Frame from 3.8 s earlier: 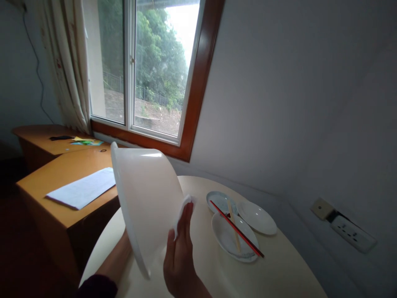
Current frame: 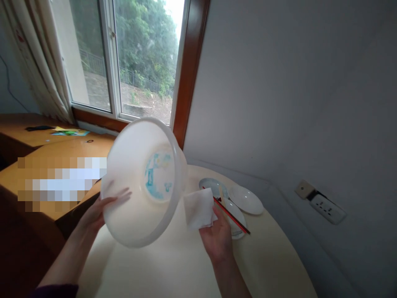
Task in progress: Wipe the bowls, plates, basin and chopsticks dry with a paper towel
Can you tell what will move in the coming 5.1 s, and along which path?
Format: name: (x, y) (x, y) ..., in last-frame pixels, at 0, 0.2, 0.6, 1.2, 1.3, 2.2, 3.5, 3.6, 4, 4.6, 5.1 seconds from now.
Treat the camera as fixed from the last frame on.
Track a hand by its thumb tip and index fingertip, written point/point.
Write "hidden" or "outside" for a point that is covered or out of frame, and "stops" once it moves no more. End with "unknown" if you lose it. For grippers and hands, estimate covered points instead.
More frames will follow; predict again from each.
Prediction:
white plastic basin: (145, 181) (147, 184) (144, 189) (141, 203) (139, 203) (147, 199) (148, 201) (150, 201) (152, 202) (152, 206) (154, 206)
white paper towel: (199, 209) (198, 222) (211, 237) (206, 222) (182, 224) (147, 240) (171, 233) (170, 233) (171, 234) (155, 250) (221, 230)
left hand: (121, 198)/(116, 181) (109, 203)/(106, 181) (97, 209)/(96, 182) (96, 216)/(95, 203) (97, 216)/(92, 207) (135, 216)/(139, 211) (119, 213)/(119, 223) (123, 214)/(124, 224) (120, 214)/(123, 221) (129, 229)/(132, 233) (110, 227)/(100, 205)
right hand: (212, 205)/(210, 198) (202, 216)/(204, 210) (208, 223)/(207, 221) (206, 218)/(210, 216) (184, 232)/(182, 227) (149, 241)/(145, 227) (169, 236)/(162, 230) (168, 234)/(162, 230) (169, 235)/(161, 231) (164, 246)/(155, 239) (223, 228)/(219, 226)

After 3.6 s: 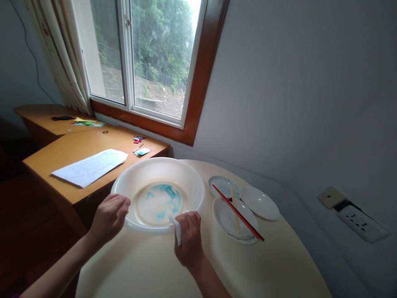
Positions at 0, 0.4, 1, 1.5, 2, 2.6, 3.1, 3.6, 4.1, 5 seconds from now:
white plastic basin: (158, 195) (160, 196) (160, 200) (162, 200) (165, 190) (173, 170) stops
white paper towel: (177, 230) (178, 232) (162, 246) (231, 232) (226, 247) (219, 267) (210, 248) (200, 234) (199, 232) (202, 235)
left hand: (131, 206)/(132, 216) (128, 206)/(131, 213) (137, 221)/(139, 226) (118, 218)/(110, 195) (143, 211)/(133, 202) (153, 183)/(145, 165) (188, 221)/(184, 224) (197, 219)/(189, 222) (196, 217)/(196, 218) (200, 227)/(196, 229)
right hand: (175, 231)/(169, 226) (176, 232)/(168, 227) (170, 242)/(162, 235) (234, 231)/(229, 228) unknown

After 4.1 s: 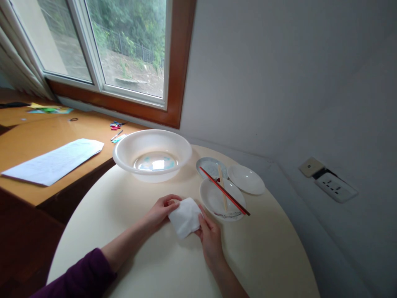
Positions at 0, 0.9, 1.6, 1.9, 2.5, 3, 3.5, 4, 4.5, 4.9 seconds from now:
white paper towel: (185, 217) (188, 220) (184, 217) (185, 220) (188, 227) (188, 223) (182, 224) (176, 225) (171, 225) (175, 228)
left hand: (181, 203)/(182, 203) (186, 212)/(182, 214) (184, 209)/(183, 209) (186, 217)/(181, 217) (187, 225)/(187, 227) (174, 202)/(170, 206) (171, 202)/(170, 204) (163, 202)/(159, 203) (158, 201)/(156, 199) (169, 240)/(175, 228)
right hand: (199, 214)/(197, 205) (197, 222)/(193, 215) (189, 229)/(182, 220) (189, 227)/(184, 226) (191, 226)/(191, 230) (210, 219)/(208, 221) (206, 215)/(195, 218) (189, 227)/(194, 212) (193, 230)/(189, 228) (186, 246)/(180, 237)

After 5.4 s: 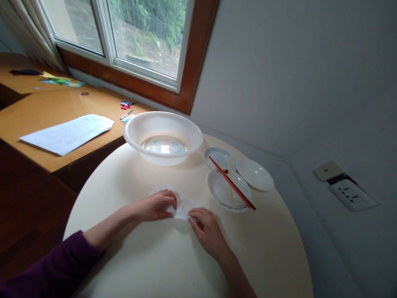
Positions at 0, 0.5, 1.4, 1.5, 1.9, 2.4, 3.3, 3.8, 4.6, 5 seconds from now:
white paper towel: (180, 208) (182, 211) (175, 216) (174, 216) (175, 220) (179, 240) (181, 233) (179, 227) stops
left hand: (173, 217)/(177, 214) (171, 212)/(175, 212) (164, 183)/(166, 184) (164, 183)/(166, 183) (171, 190)/(169, 191) (181, 211)/(184, 192) (172, 212)/(178, 197) (176, 243)/(182, 211) (157, 243)/(166, 223) (150, 222)/(152, 227)
right hand: (191, 218)/(186, 219) (195, 213)/(189, 216) (199, 212)/(194, 219) (198, 212)/(194, 220) (197, 212)/(193, 205) (191, 215)/(187, 219) (208, 221)/(208, 206) (177, 228)/(181, 206) (195, 240)/(196, 218) (212, 240)/(206, 239)

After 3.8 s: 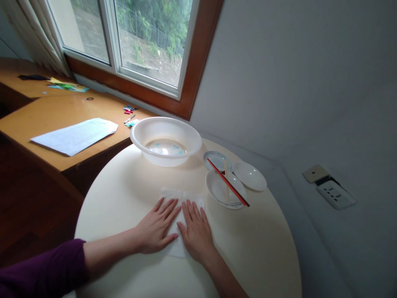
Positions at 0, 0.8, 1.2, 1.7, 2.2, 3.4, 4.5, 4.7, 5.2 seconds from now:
white paper towel: (180, 220) (180, 220) (180, 220) (181, 223) (184, 226) stops
left hand: (178, 235)/(184, 208) (162, 235)/(169, 218) (155, 216)/(157, 221) (160, 212)/(162, 216) (164, 211)/(163, 214) (157, 234)/(159, 237) (173, 236)/(170, 242) stops
right hand: (179, 223)/(183, 203) (195, 234)/(196, 214) (211, 233)/(206, 232) (202, 223)/(201, 223) (207, 221)/(207, 224) (203, 246)/(198, 244) (205, 242)/(201, 245) (205, 242)/(200, 245) (199, 246)/(196, 243)

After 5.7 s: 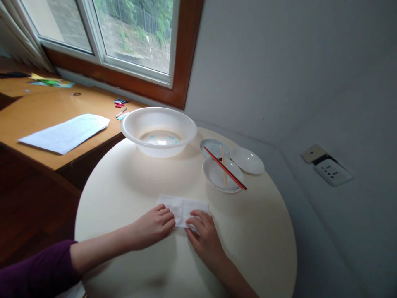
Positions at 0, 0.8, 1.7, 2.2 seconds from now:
left hand: (172, 226)/(168, 230) (168, 225)/(167, 230) (175, 223)/(184, 206) (173, 225)/(183, 205)
right hand: (190, 227)/(186, 224) (194, 230)/(188, 223) (191, 232)/(187, 227) (172, 225)/(177, 198)

